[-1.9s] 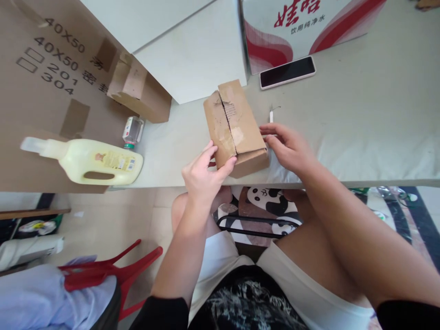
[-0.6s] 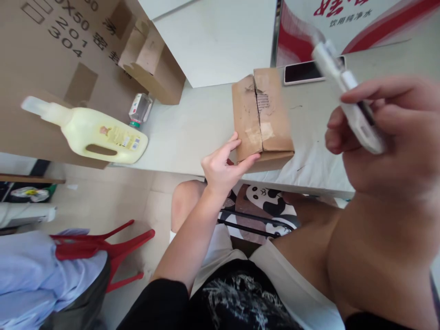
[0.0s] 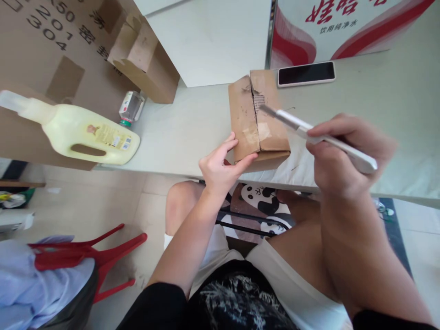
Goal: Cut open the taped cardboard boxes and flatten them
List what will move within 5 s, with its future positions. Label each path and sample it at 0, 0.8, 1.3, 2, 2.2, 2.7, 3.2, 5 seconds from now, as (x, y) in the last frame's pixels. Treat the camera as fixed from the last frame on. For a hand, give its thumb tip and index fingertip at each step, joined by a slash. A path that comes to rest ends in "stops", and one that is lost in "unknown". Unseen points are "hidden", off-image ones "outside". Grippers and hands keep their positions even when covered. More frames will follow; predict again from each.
small brown cardboard box: (258, 119) (260, 118) (251, 116) (220, 124) (219, 125) (220, 125) (245, 129) (250, 151)
white utility knife: (320, 139) (330, 152) (355, 126) (309, 129) (304, 130) (295, 148) (289, 160) (289, 160)
left hand: (255, 153)/(237, 142) (254, 155)/(238, 142) (214, 144)/(219, 159) (189, 147)/(194, 135) (199, 142)/(194, 136) (191, 137)/(201, 132) (205, 140)/(216, 141) unknown
right hand: (314, 146)/(303, 144) (312, 146)/(300, 155) (359, 116)/(342, 124) (305, 119)/(296, 128) (298, 125)/(291, 126) (260, 153)/(262, 139) (252, 163)/(251, 157) (300, 125)/(301, 144)

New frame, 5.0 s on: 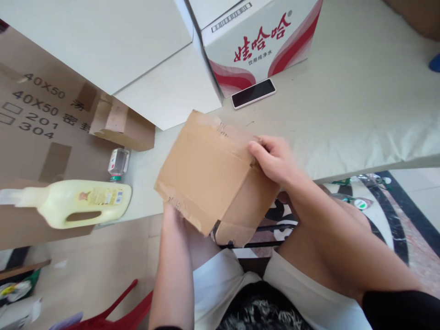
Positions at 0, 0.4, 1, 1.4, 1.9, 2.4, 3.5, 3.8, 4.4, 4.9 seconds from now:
small brown cardboard box: (217, 179) (205, 168) (214, 149) (223, 136) (396, 17) outside outside (352, 6) (343, 22) (343, 22)
right hand: (248, 146)/(257, 159) (249, 146)/(249, 131) (257, 128)/(266, 110) (244, 142)/(247, 145) (338, 130)/(354, 135) (319, 58)/(325, 62) (347, 29)/(358, 8) (334, 33)/(341, 18) (256, 109)/(247, 94) (252, 107)/(243, 96)

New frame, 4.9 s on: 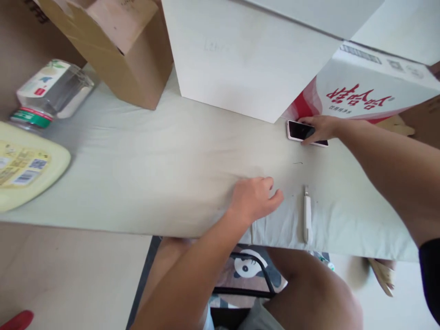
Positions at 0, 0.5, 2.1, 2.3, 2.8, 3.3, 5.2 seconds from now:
brown cardboard box with notched flaps: (120, 46) (120, 46) (259, 170) (252, 167) (250, 175) (245, 170) (258, 176)
left hand: (279, 191)/(269, 197) (285, 191)/(276, 198) (130, 134)/(168, 123) (183, 139)/(213, 139) (270, 141)/(252, 139) (255, 146)/(250, 141) (252, 163)/(243, 137)

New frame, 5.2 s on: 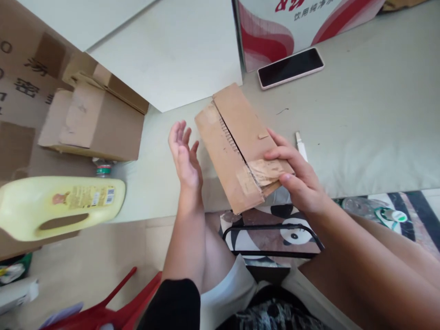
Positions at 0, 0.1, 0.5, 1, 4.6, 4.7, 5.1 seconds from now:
brown cardboard box with notched flaps: (242, 147) (237, 152) (241, 151) (240, 150) (234, 135) (240, 132) (238, 130)
white utility knife: (301, 147) (301, 147) (301, 147) (292, 152) hidden hidden hidden
left hand: (184, 146)/(185, 125) (206, 156)/(210, 135) (212, 159)/(215, 143) (210, 159)/(216, 143) (173, 151)/(193, 152) (186, 151)/(198, 154) (175, 150)/(205, 146)
right hand: (277, 178)/(262, 161) (274, 179)/(261, 165) (324, 142)/(320, 135) (285, 155)/(292, 143) (272, 168)/(273, 144) (273, 168)/(278, 146) (271, 157)/(292, 136)

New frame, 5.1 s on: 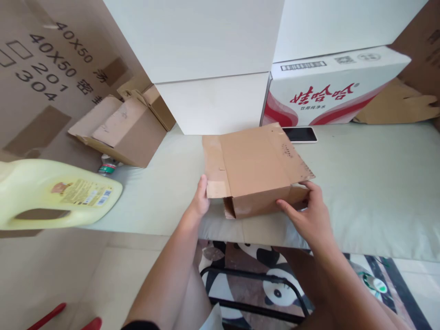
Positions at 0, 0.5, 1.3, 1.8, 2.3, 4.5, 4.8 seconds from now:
brown cardboard box with notched flaps: (256, 170) (260, 171) (261, 176) (243, 184) (248, 178) (406, 97) (406, 97)
left hand: (203, 172)/(223, 174) (208, 172)/(219, 184) unknown
right hand: (279, 198)/(296, 185) (309, 190)/(300, 201) (322, 198)/(312, 197) (319, 194)/(312, 189) (298, 209)/(298, 204) outside outside

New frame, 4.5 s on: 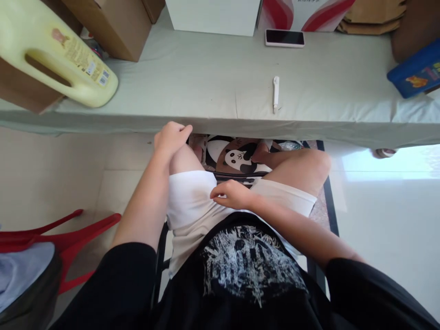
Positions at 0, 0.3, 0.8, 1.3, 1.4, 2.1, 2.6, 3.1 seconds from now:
right hand: (217, 199)/(212, 201) (215, 213)/(210, 209) (211, 206)/(207, 202) (216, 199)/(218, 202) (213, 193)/(219, 198) (218, 185)/(219, 186) (232, 115)/(232, 124) (216, 96)/(219, 105)

